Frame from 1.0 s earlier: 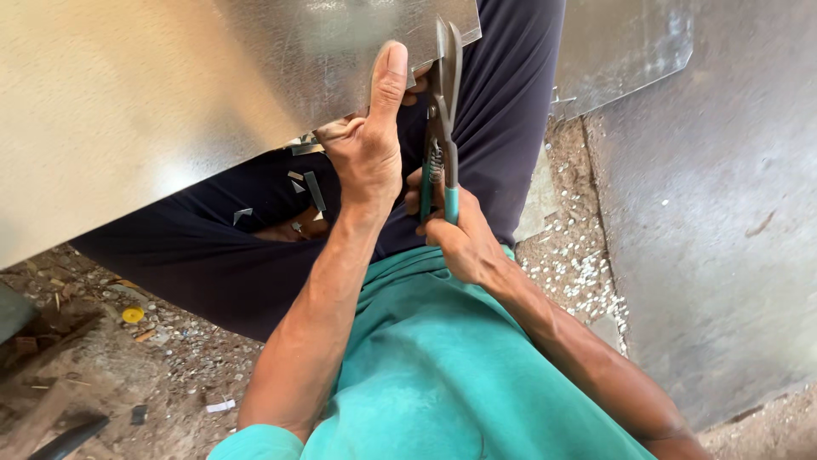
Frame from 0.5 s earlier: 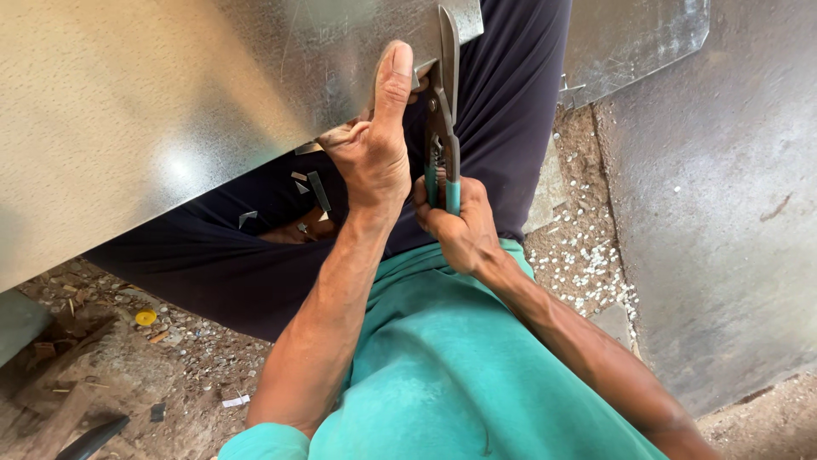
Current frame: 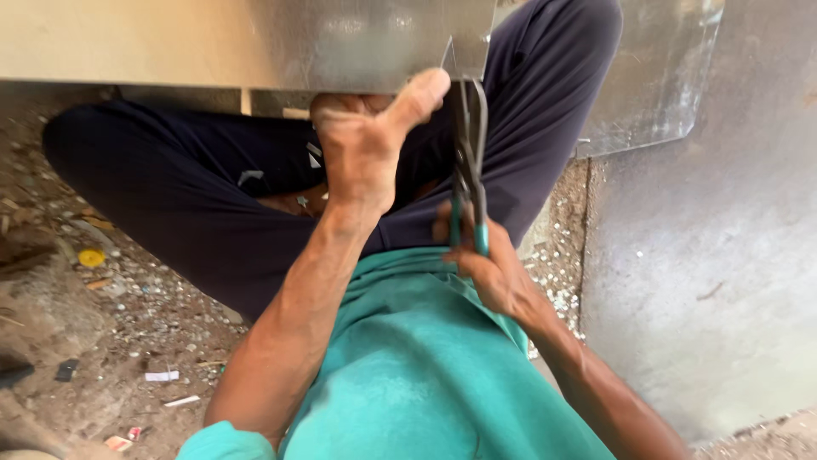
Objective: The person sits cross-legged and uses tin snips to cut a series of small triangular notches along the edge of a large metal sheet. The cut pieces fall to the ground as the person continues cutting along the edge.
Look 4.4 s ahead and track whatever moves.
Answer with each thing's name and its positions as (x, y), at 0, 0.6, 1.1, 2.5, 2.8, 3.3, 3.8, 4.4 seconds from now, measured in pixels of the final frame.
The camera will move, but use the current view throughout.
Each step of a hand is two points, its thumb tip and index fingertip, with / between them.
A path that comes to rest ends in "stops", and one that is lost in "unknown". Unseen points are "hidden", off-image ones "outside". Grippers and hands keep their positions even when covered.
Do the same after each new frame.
tin snips with teal handles: (468, 172) (461, 141) (465, 196) (389, 154) (418, 172) (397, 138) (401, 128) (427, 122)
large shiny metal sheet: (255, 38) (257, 48) (240, 81) (221, 41) outside outside outside outside
left hand: (431, 82)/(413, 73) (429, 90)/(414, 72) (287, 202)/(250, 121) (255, 199)/(230, 182) outside/(57, 127) outside unknown
right hand: (466, 262)/(445, 212) (462, 226)/(453, 220) (503, 270)/(466, 235) (454, 197)/(451, 196) (456, 231)/(447, 229) (416, 225)/(406, 217) (401, 214)/(389, 206) (418, 202)/(405, 193)

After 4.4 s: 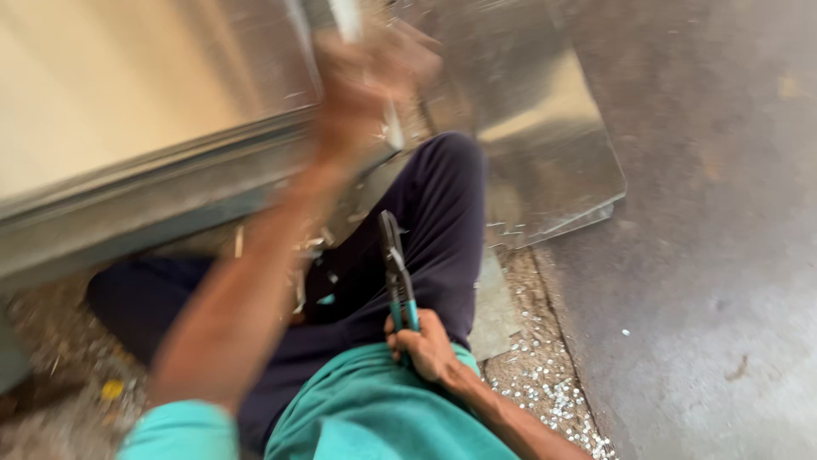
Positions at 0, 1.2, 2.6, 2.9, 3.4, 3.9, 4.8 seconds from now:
tin snips with teal handles: (398, 275) (314, 307) (333, 282) (329, 286) (341, 282) (336, 270) (344, 268)
large shiny metal sheet: (134, 83) (56, 273) (155, 263) (167, 264) (185, 263) (185, 264) (49, 320)
left hand: (386, 63)/(377, 40) (159, 306)/(166, 275) (264, 248)/(266, 238) (264, 256)/(267, 245) (278, 261)/(283, 250) (279, 262)/(283, 253) (159, 308)/(166, 297)
right hand: (398, 340)/(388, 333) (336, 378)/(321, 352) (333, 357)/(323, 315) (327, 358)/(317, 316) (337, 341)/(329, 333) (331, 334)/(327, 328) (374, 306)/(362, 300)

